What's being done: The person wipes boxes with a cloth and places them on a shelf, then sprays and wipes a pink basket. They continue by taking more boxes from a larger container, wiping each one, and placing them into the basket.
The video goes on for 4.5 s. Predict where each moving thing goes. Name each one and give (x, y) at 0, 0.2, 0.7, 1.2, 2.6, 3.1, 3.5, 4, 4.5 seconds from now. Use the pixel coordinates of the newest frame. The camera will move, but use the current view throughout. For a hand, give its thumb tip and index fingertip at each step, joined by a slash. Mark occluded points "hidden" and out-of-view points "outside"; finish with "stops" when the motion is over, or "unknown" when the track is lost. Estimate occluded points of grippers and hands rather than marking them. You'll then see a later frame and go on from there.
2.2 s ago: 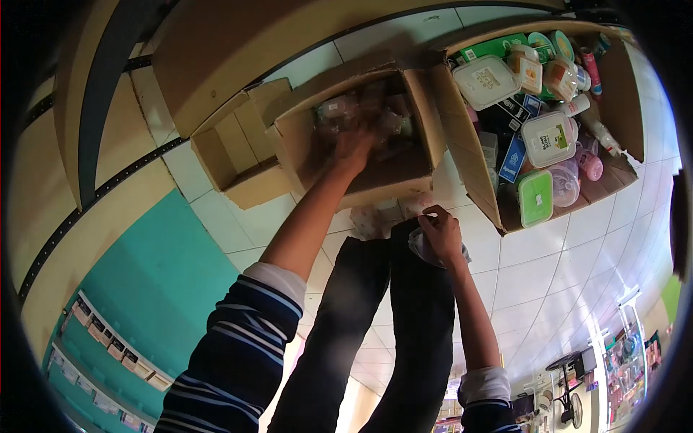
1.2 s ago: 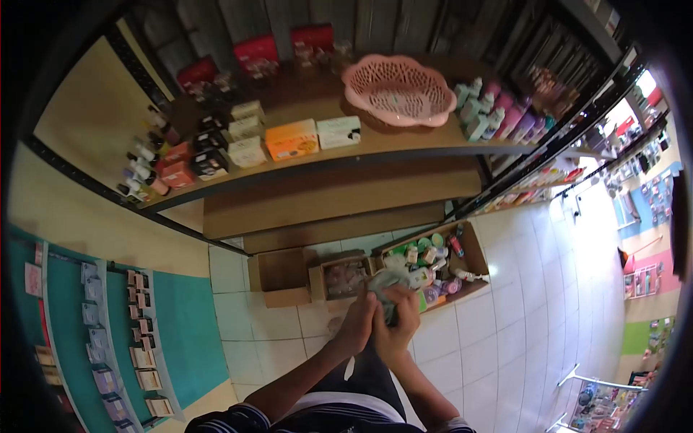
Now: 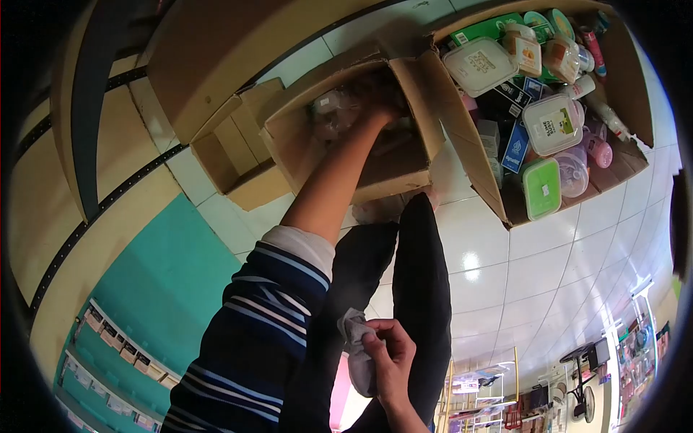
gray cloth: (358, 349) (361, 345) (382, 360) hidden hidden hidden hidden hidden hidden
left hand: (409, 100)/(395, 71) (403, 104)/(391, 73) (371, 117)/(358, 102) unknown
right hand: (366, 335)/(365, 328) (368, 332)/(367, 324) (403, 334)/(396, 332) unknown

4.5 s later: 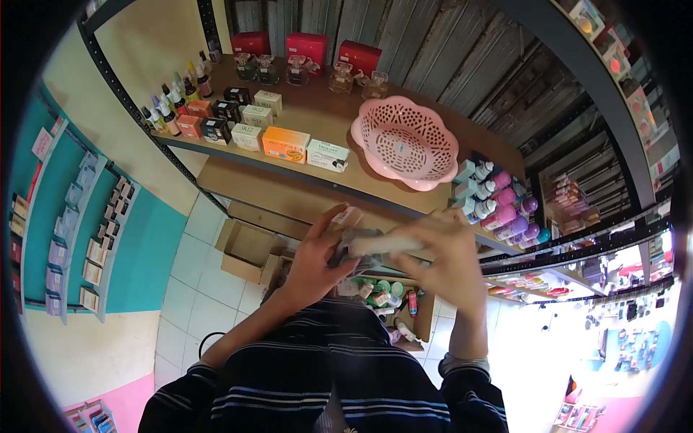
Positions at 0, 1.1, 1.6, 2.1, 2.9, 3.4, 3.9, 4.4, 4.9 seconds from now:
gray cloth: (363, 254) (313, 245) (313, 250) (318, 253) (320, 253) (322, 252) (324, 222) (348, 215) (367, 210)
small pink printed box: (384, 244) (422, 124) (426, 119) (428, 121) (425, 119) stops
small pink printed box: (346, 221) (293, 213) (293, 219) (300, 223) (302, 222) (302, 221) (320, 192) (339, 188) (338, 195)
left hand: (354, 261)/(357, 234) (312, 250)/(312, 230) (311, 256)/(311, 236) (317, 261)/(316, 239) (317, 261)/(317, 238) (316, 261)/(315, 235) (322, 231)/(321, 211) (319, 203)/(332, 179) (318, 196)/(342, 187)
right hand: (405, 255)/(401, 236) (415, 133)/(422, 124) (416, 124)/(423, 118) (428, 125)/(439, 128) (426, 139)/(434, 117) (428, 136)/(441, 117) (320, 238)/(334, 203) (327, 248)/(337, 210) (354, 228)/(362, 198)

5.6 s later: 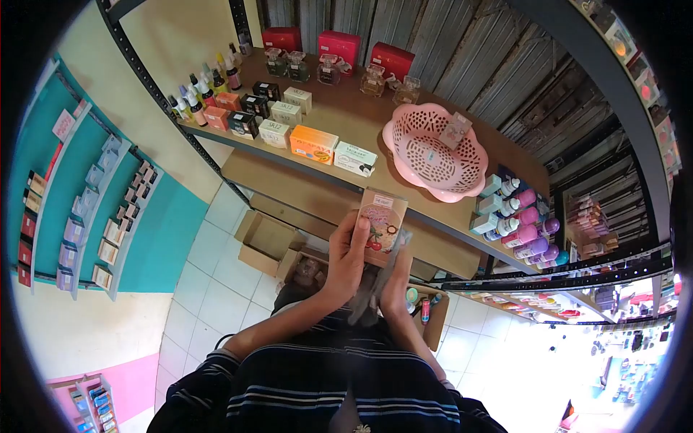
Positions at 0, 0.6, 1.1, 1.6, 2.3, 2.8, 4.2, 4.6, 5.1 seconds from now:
gray cloth: (379, 281) (352, 292) (330, 285) (325, 279) (243, 354) (253, 341) (273, 358) (323, 349) (303, 261)
small pink printed box: (380, 226) (440, 128) (436, 118) stops
small pink printed box: hidden hidden hidden hidden hidden hidden (328, 297) (297, 310) (300, 288)
small pink printed box: hidden hidden hidden hidden hidden hidden (338, 284) (309, 282) hidden
left hand: (362, 221)/(375, 222) (337, 238)/(354, 255) (309, 241)/(325, 255) (311, 234)/(320, 243) (304, 288)/(309, 278) (321, 283)/(326, 278) (329, 298)/(344, 295) (306, 277)/(326, 288) (283, 230)/(330, 236)
right hand: (404, 242)/(384, 229) (451, 130)/(457, 117) (439, 113)/(443, 98) (385, 197)/(391, 172) (250, 346)/(259, 343) (251, 342)/(257, 339) (278, 355)/(280, 346) (345, 340)/(354, 323) (306, 274)/(307, 246)

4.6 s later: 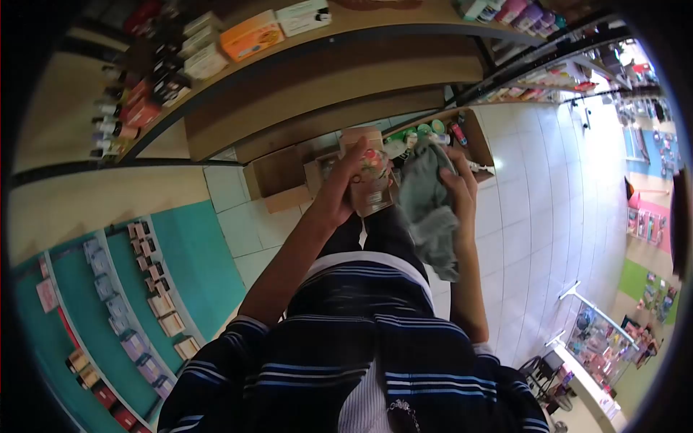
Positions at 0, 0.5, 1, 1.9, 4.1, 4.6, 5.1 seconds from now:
gray cloth: (430, 206) (344, 111) (356, 89) (342, 127) hidden (330, 151) (440, 68)
small pink printed box: (371, 186) (361, 153) (344, 107) hidden hidden hidden (397, 79)
small pink printed box: (361, 146) hidden hidden hidden hidden hidden (359, 23)
left hand: (356, 141)/(381, 142) (293, 98)/(347, 73) (288, 84)/(334, 56) (314, 116)/(321, 82) unknown
right hand: (446, 177)/(438, 154) (359, 123)/(336, 89) (365, 85)/(334, 53) (581, 238)/(520, 248) unknown

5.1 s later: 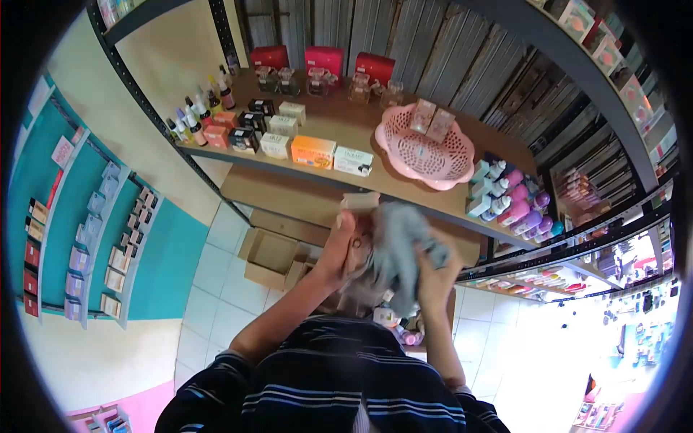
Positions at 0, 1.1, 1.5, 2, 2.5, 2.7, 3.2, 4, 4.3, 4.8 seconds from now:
gray cloth: (398, 254) (397, 262) (392, 229) (385, 231) (414, 283) (395, 234) (372, 257) (341, 263) (340, 258) (333, 251)
small pink printed box: (360, 251) (367, 261) (394, 264) (418, 280) (420, 253) (398, 252) (470, 145) (456, 138) stops
small pink printed box: (360, 206) (394, 231) (378, 259) (402, 283) (382, 296) (376, 293) (351, 282) (324, 287) (322, 282) (318, 275)
left hand: (350, 210)/(371, 200) (361, 220)/(385, 230) (410, 280)/(401, 236) (431, 309)/(423, 240) (398, 268)/(409, 251) (404, 266)/(400, 246) (376, 264)/(373, 257) (341, 265)/(338, 261) (339, 260)/(336, 258) (332, 254)/(330, 252)
right hand: (415, 253)/(420, 232) (391, 252)/(402, 219) (395, 282)/(397, 248) (429, 299)/(429, 278) (438, 266)/(458, 236) (422, 272)/(435, 257) (461, 160)/(462, 158) (453, 145)/(466, 138) (448, 138)/(460, 124) (411, 132)/(417, 95)

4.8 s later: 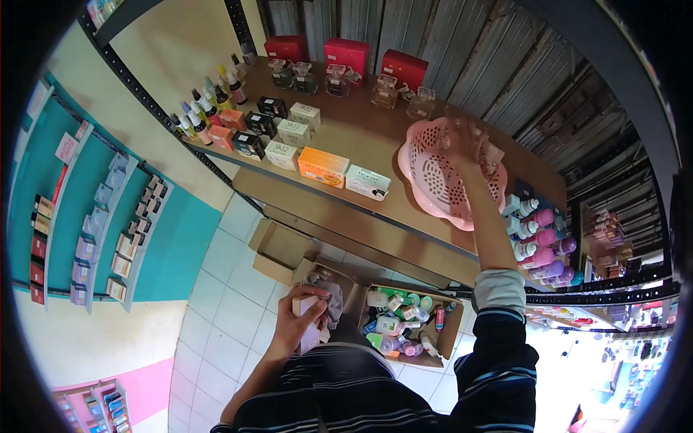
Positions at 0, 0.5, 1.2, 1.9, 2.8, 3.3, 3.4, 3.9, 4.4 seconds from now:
gray cloth: (328, 298) (348, 285) (362, 310) (379, 315) (341, 310) (320, 313) (317, 309) (329, 304) (331, 304)
small pink printed box: (309, 322) (314, 306) (325, 307) (336, 308) (442, 217) (436, 134) (435, 133) stops
left hand: (326, 302)/(325, 296) (318, 284)/(331, 276) (324, 285)/(372, 267) (311, 261)/(350, 239) (295, 278)/(327, 267) (285, 286)/(301, 277) (281, 286)/(298, 277) (301, 278)/(316, 273) (303, 278)/(317, 273)
right hand: (438, 150)/(450, 108) (359, 281)/(367, 224) (365, 311)/(373, 289) (387, 304)/(386, 282) (463, 228)/(477, 212) (437, 126)/(432, 112) (437, 128)/(431, 113) (435, 144)/(439, 106) (410, 184)/(419, 155)

